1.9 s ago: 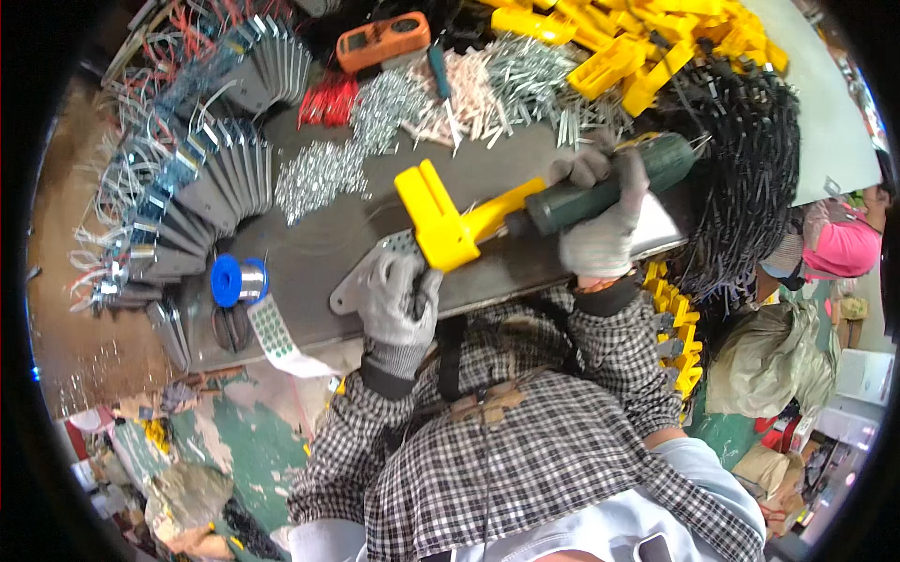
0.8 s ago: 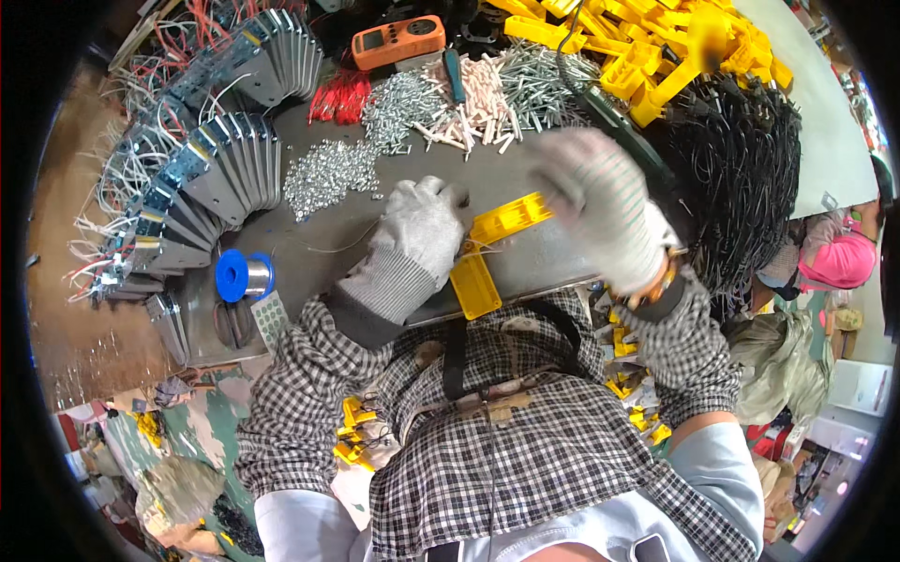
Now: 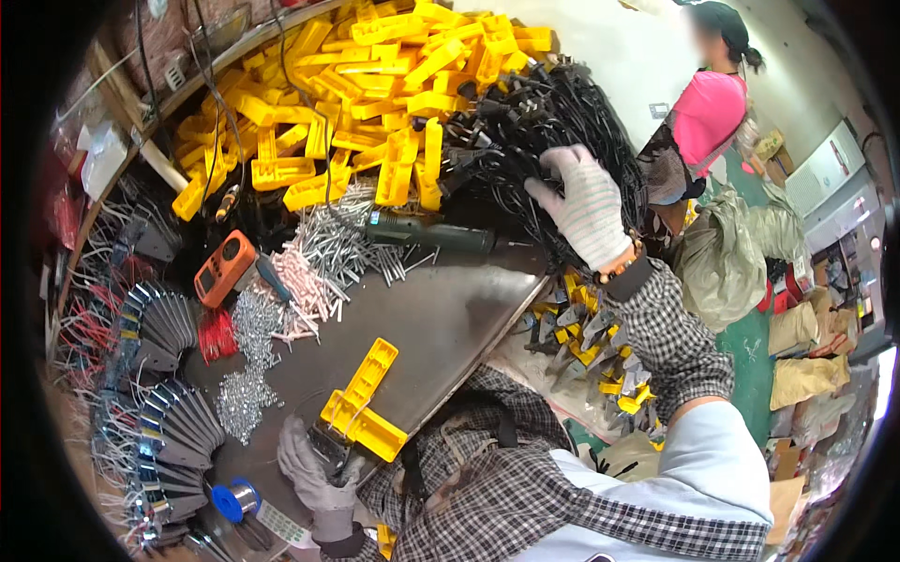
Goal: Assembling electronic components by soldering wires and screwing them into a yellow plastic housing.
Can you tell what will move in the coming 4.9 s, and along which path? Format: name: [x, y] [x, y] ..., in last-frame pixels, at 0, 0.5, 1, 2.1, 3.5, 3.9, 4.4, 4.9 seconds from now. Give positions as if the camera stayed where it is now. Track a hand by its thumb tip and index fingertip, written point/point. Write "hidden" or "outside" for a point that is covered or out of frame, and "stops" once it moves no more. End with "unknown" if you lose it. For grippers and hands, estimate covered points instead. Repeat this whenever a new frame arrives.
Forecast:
yellow plastic housing with metal plate: [347, 414] [341, 398] [342, 396] [331, 410] stops
black power cord: hidden hidden [594, 99] [442, 316] [425, 303] [424, 307] [419, 310] [427, 308]
white insulating sleeve: hidden hidden hidden hidden [285, 345] [292, 368] [313, 398] [345, 389]
left hand: [363, 456]/[296, 423] [343, 441]/[294, 402] [355, 441]/[303, 403] [498, 410]/[518, 381] [282, 350]/[282, 348] [279, 375]/[280, 363] [306, 399]/[303, 386] [332, 394]/[326, 383]
right hand: [542, 181]/[550, 166] [589, 113]/[598, 98] [593, 98]/[598, 108] [408, 289]/[401, 275] [370, 375]/[373, 377] [369, 377]/[369, 375] [371, 380]/[371, 376] [385, 395]/[363, 382]

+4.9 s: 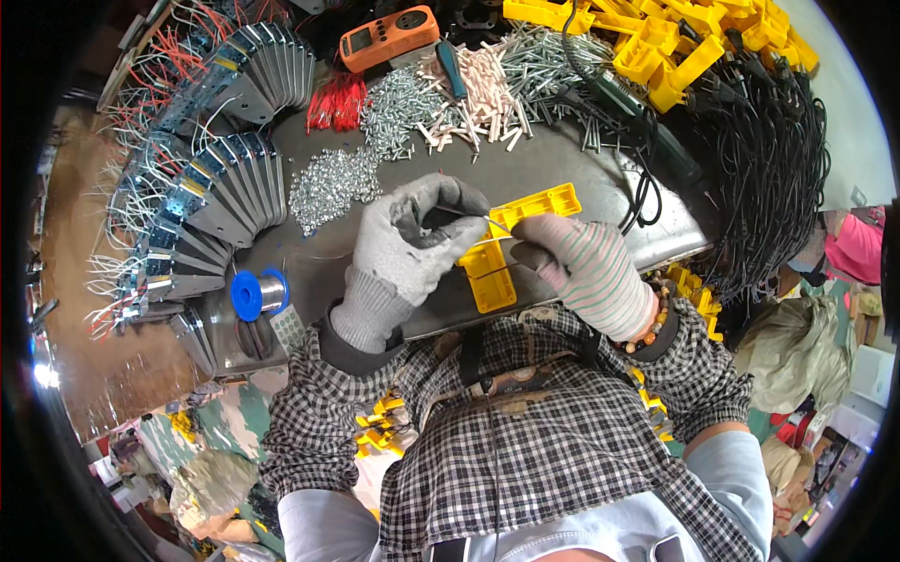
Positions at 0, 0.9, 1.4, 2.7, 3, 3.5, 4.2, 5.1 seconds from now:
black power cord: [641, 197] [649, 188] [650, 194] [637, 195] [629, 206] [649, 200] [647, 185] [579, 169]
white insulating sleeve: [495, 225] [512, 165] [515, 179] [497, 218] hidden hidden hidden hidden
white insulating sleeve: hidden [433, 166] [461, 205] [495, 224] hidden hidden hidden hidden
left hand: [483, 223]/[478, 207] [411, 169]/[419, 152] [409, 185]/[448, 190] [461, 210]/[445, 164] [453, 247]/[452, 239] [348, 233]/[338, 225] [349, 163]/[356, 165] [462, 215]/[491, 203]
right hand: [531, 257]/[519, 228] [533, 189]/[535, 181] [538, 199]/[547, 198] [529, 235]/[523, 213] [500, 272]/[503, 243] [580, 277]/[574, 269] [508, 208]/[507, 201] [524, 165]/[523, 164]

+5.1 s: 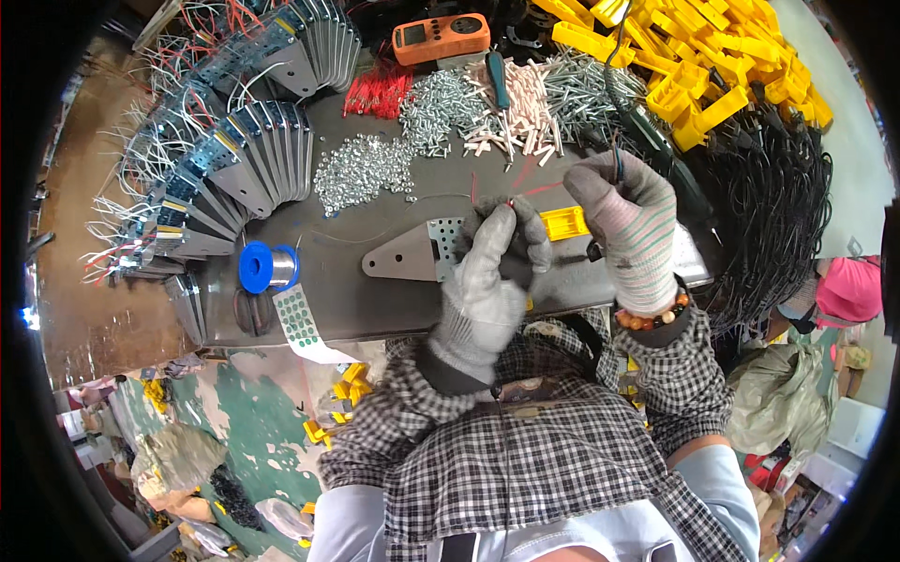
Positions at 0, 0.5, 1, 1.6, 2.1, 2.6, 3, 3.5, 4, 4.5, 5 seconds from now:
black power cord: [619, 190] [657, 218] [646, 212] [638, 226] [627, 242] [619, 225] [603, 240] [585, 257] [587, 262] [577, 259] [634, 219]
small indicator light with red leads: [520, 194] [478, 186] [496, 186] [433, 227] [435, 222] hidden hidden hidden hidden hidden [454, 194]
left hand: [507, 214]/[533, 209] [470, 191]/[469, 178] [503, 204]/[502, 197] [456, 221]/[458, 210] [442, 225]/[453, 214] [449, 222]/[467, 214] [500, 221]/[495, 210] [500, 210]/[488, 199] [504, 210]/[500, 197] [510, 205]/[506, 200] [451, 210]/[462, 197]
right hand: [571, 178]/[568, 177] [548, 221]/[551, 201] [541, 212]/[536, 185] [523, 245]/[513, 230] [478, 237]/[475, 219] [479, 238]/[472, 216] [511, 214]/[515, 217] [510, 201]/[521, 217] [511, 201]/[516, 202] [524, 199]/[530, 197] [494, 225]/[491, 205]

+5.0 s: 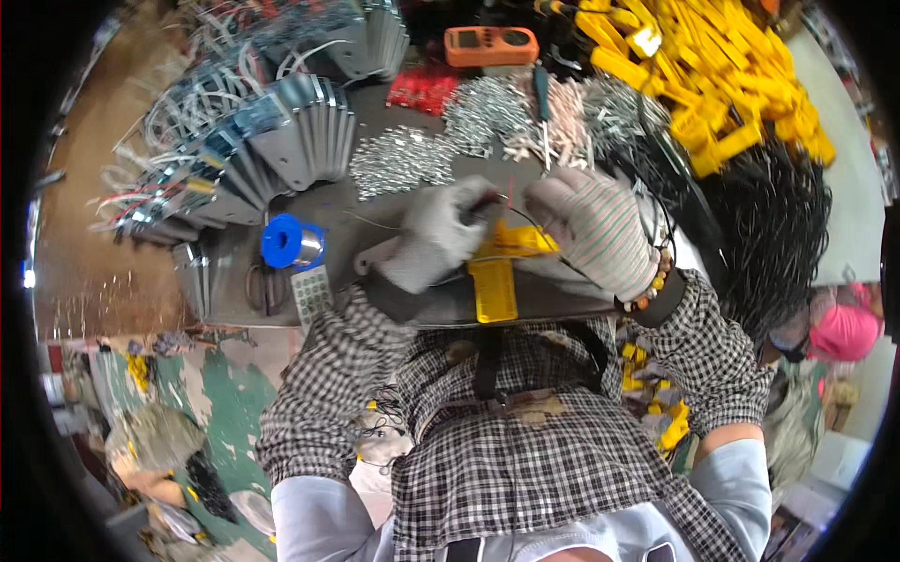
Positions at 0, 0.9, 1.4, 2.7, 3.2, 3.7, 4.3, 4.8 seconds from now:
yellow plastic housing with metal plate: [489, 253] [489, 253] [489, 253] [489, 253] [489, 253] [526, 277] [515, 250] [515, 250]
black power cord: [661, 236] [658, 255] [654, 253] [650, 261] [657, 229] [655, 229] [672, 228] [620, 305]
small indicator light with red leads: [492, 201] hidden hidden hidden hidden hidden hidden [522, 247]
thin solder wire strand: [368, 221] [368, 221] [368, 221] [368, 221] [368, 221] [368, 221] [444, 221] [508, 223]
left hand: [489, 216]/[499, 204] [501, 250]/[498, 246] [505, 260]/[512, 246] [508, 261]/[514, 242] [504, 241]/[517, 213] [508, 230]/[518, 200] [471, 204]/[469, 185] [506, 210]/[503, 199]
right hand: [535, 232]/[533, 213] [548, 274]/[541, 254] [536, 263]/[539, 237] [520, 271]/[513, 251] [534, 255]/[531, 239] [538, 269]/[529, 247] [544, 245]/[547, 235] outside

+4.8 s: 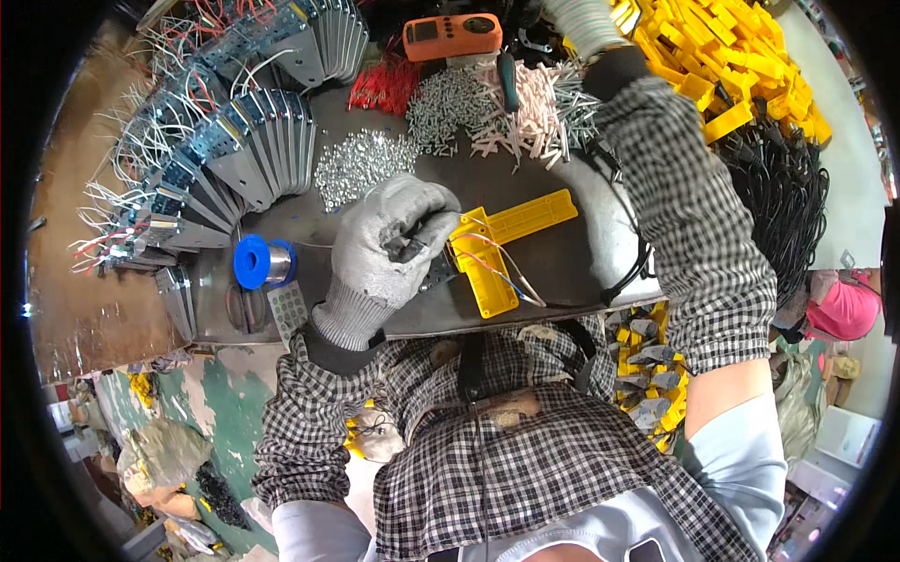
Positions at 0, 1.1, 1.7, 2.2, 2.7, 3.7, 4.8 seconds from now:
black power cord: [630, 270] [630, 270] [630, 270] [630, 270] [630, 270] [630, 270] [645, 249]
soldering iron with yellow collar: hidden [564, 170] [566, 164] [566, 165] [551, 179] [547, 180] hidden
thin solder wire strand: [457, 229] [472, 245] [477, 237] [458, 245] [469, 274] [433, 199] [433, 199]
left hand: [448, 218]/[443, 207] [472, 234]/[465, 219] [462, 224]/[463, 208] [442, 258]/[441, 236] [451, 271]/[453, 254] [444, 290]/[433, 215] [527, 292]/[534, 257]
right hand: outside [606, 96]/[588, 122] [609, 98]/[592, 116] [602, 101]/[586, 115] [582, 98]/[565, 115] [585, 103]/[561, 123] [584, 282]/[571, 263]

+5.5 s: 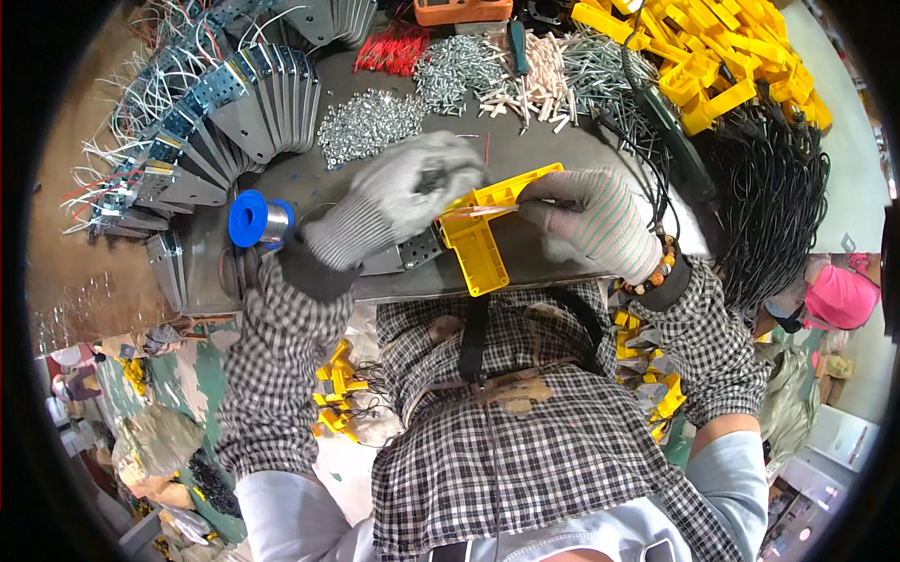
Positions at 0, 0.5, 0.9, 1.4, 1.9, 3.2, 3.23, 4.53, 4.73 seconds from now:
yellow plastic housing with metal plate: [464, 228] [461, 232] [466, 230] [471, 238] hidden [458, 204] [457, 205] [445, 202] [445, 201]
black power cord: [661, 211] [618, 232] [618, 232] [618, 232] [618, 232] [625, 212] [619, 210] [633, 192] [634, 194]
white insulating sleeve: [540, 256] [540, 256] [540, 256] hidden hidden [448, 157] [447, 159] hidden hidden
white insulating sleeve: [492, 209] [483, 198] [477, 191] [489, 208] hidden [455, 179] [454, 180] hidden hidden
left hand: [469, 179]/[474, 155] [460, 194]/[469, 182] [451, 198]/[461, 186] [453, 222]/[452, 186] [431, 52]/[418, 23] [439, 221]/[451, 195] [439, 222]/[451, 195] [481, 300]/[462, 230] [493, 300]/[462, 233]
right hand: [530, 219]/[527, 204] [549, 71]/[555, 40] [515, 21]/[518, 7] [525, 113]/[496, 108] [451, 162]/[431, 161] [584, 179]/[559, 154] [581, 180]/[552, 158] [483, 200]/[488, 179] [480, 199]/[465, 183]

